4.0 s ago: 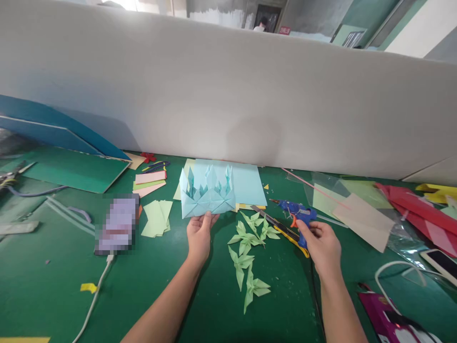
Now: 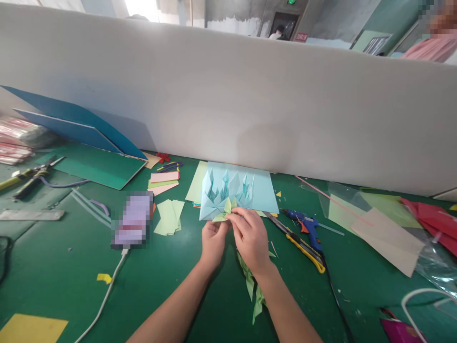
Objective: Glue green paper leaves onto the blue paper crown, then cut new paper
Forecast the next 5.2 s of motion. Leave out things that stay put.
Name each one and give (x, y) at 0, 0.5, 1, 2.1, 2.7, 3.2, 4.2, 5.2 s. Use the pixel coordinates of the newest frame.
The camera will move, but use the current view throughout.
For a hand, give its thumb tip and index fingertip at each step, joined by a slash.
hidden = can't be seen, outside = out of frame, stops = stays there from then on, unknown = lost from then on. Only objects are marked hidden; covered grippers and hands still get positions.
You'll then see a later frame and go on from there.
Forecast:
left hand: (232, 220)/(232, 219) (231, 219)/(230, 219) (230, 220)/(228, 218) (229, 217)/(223, 211) (228, 216)/(221, 211) (230, 216)/(222, 212) (227, 215)/(223, 222) (229, 217)/(225, 215)
right hand: (236, 218)/(225, 218) (236, 219)/(225, 217) (235, 218)/(225, 218) (239, 219)/(226, 208) (231, 205)/(225, 211) (232, 204)/(226, 211) (232, 204)/(227, 210) (229, 206)/(226, 213)

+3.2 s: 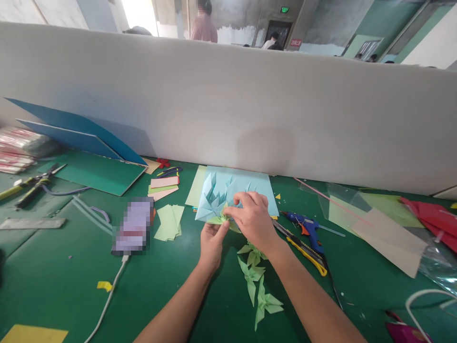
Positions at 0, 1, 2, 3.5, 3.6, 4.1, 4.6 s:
blue paper crown: (223, 198) (223, 198) (223, 198) (216, 207) (213, 208) (209, 210) (203, 210)
green folded paper leaf: (222, 216) (224, 219) (223, 217) (205, 223) (202, 222) (197, 219) (196, 223)
left hand: (229, 221)/(222, 216) (226, 219)/(222, 226) (228, 221)/(225, 219) (207, 223)/(206, 225) (205, 223)/(203, 226) (198, 219)/(197, 223) (195, 217)/(198, 215)
right hand: (231, 208)/(226, 215) (231, 208)/(227, 215) (229, 210)/(226, 217) (233, 230)/(249, 201) (233, 227)/(247, 201) (227, 221)/(232, 212) (220, 220)/(226, 218)

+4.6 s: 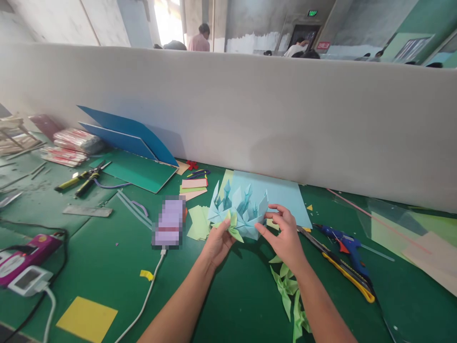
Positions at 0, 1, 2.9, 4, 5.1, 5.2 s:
blue paper crown: (239, 211) (237, 212) (249, 210) (246, 208) stops
blue hot glue gun: (346, 242) (346, 242) (361, 235) (278, 241) (280, 246) (279, 246)
green folded paper leaf: (231, 223) (228, 226) (222, 211) (219, 212) stops
left hand: (232, 217)/(232, 216) (229, 218)/(231, 215) (243, 225)/(238, 228) (247, 226)/(246, 225) stops
right hand: (257, 222)/(260, 221) (252, 226)/(257, 226) (355, 247)/(357, 247) (275, 251)/(272, 256) (277, 254)/(275, 259) (276, 255)/(274, 260)

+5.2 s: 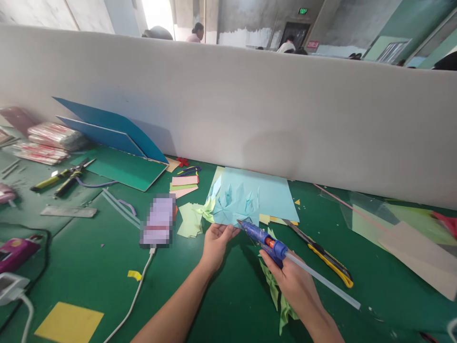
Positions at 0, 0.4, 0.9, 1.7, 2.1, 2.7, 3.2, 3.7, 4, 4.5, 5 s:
blue hot glue gun: (267, 241) (265, 235) (267, 237) (260, 238) (259, 236) (261, 241) (267, 241) (266, 249) (320, 239) (327, 240) (330, 226)
left hand: (236, 225)/(232, 222) (238, 225)/(232, 227) (235, 224)/(232, 223) (236, 224)/(233, 224) (236, 224)/(233, 224) (237, 225)/(233, 225) (236, 223)/(231, 225) (234, 223)/(230, 223) (232, 222)/(228, 216) stops
right hand: (264, 250)/(263, 254) (261, 243)/(263, 250) (261, 245)/(265, 252) (257, 245)/(257, 248) (256, 243)/(256, 247) (256, 248)/(260, 252) (263, 248)/(265, 249) (277, 259)/(267, 246) (302, 245)/(312, 250) (320, 243)/(318, 245) (327, 230)/(337, 237)

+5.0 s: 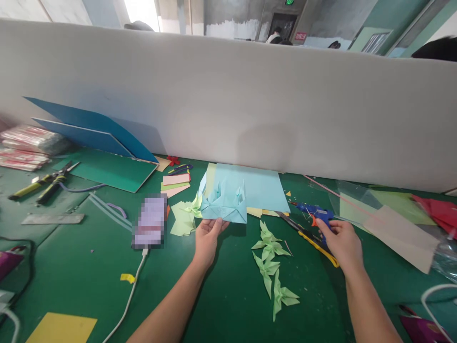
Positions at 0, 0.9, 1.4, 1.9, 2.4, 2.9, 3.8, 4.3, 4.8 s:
blue hot glue gun: (318, 215) (311, 222) stops
green folded paper leaf: (267, 234) (267, 234) (266, 231) (232, 217) (223, 215) stops
left hand: (224, 217)/(220, 211) (225, 218)/(221, 216) (225, 218)/(221, 212) (229, 222)/(225, 219) (229, 222)/(227, 220) (229, 222)/(226, 220) (230, 222)/(225, 221) (229, 221)/(227, 218) (231, 222)/(229, 222)
right hand: (316, 219)/(325, 226) (272, 245)/(267, 243) (272, 234)/(266, 233) (241, 224)/(234, 223) (231, 220)/(224, 220) (230, 218)/(224, 220) (230, 216)/(223, 218) (230, 216)/(222, 218) (236, 221)/(221, 219)

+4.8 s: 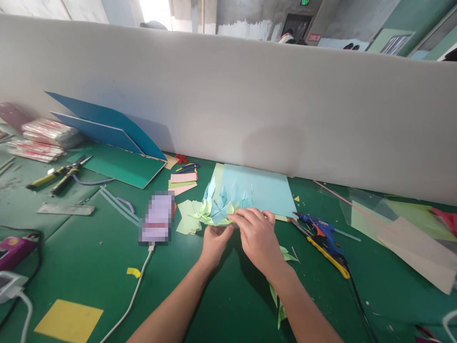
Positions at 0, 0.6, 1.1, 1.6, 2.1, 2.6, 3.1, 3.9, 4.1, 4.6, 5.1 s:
green folded paper leaf: (204, 212) (207, 209) (207, 209) (207, 210) (207, 211) (207, 211) (207, 210) (205, 211) (204, 210) (206, 211) (210, 199)
green folded paper leaf: (228, 215) (232, 220) (232, 221) (232, 221) (233, 222) (233, 222) (233, 222) (232, 220) (232, 219) (229, 216) (233, 202)
left hand: (238, 223)/(236, 223) (236, 224)/(228, 218) (235, 223)/(232, 213) (235, 223)/(233, 211) (235, 224)/(233, 212) (235, 224)/(232, 213) (236, 224)/(232, 210) (234, 222)/(231, 210) (233, 221)/(230, 209) (235, 224)/(232, 213) (238, 225)/(228, 213)
right hand: (244, 222)/(228, 219) (239, 208)/(234, 213) (238, 207)/(235, 217) (236, 207)/(238, 219) (236, 207)/(239, 219) (236, 208)/(240, 219) (236, 208)/(237, 218) (239, 206)/(236, 214) (241, 211)/(239, 213) (233, 218)/(230, 222) (231, 217)/(227, 218)

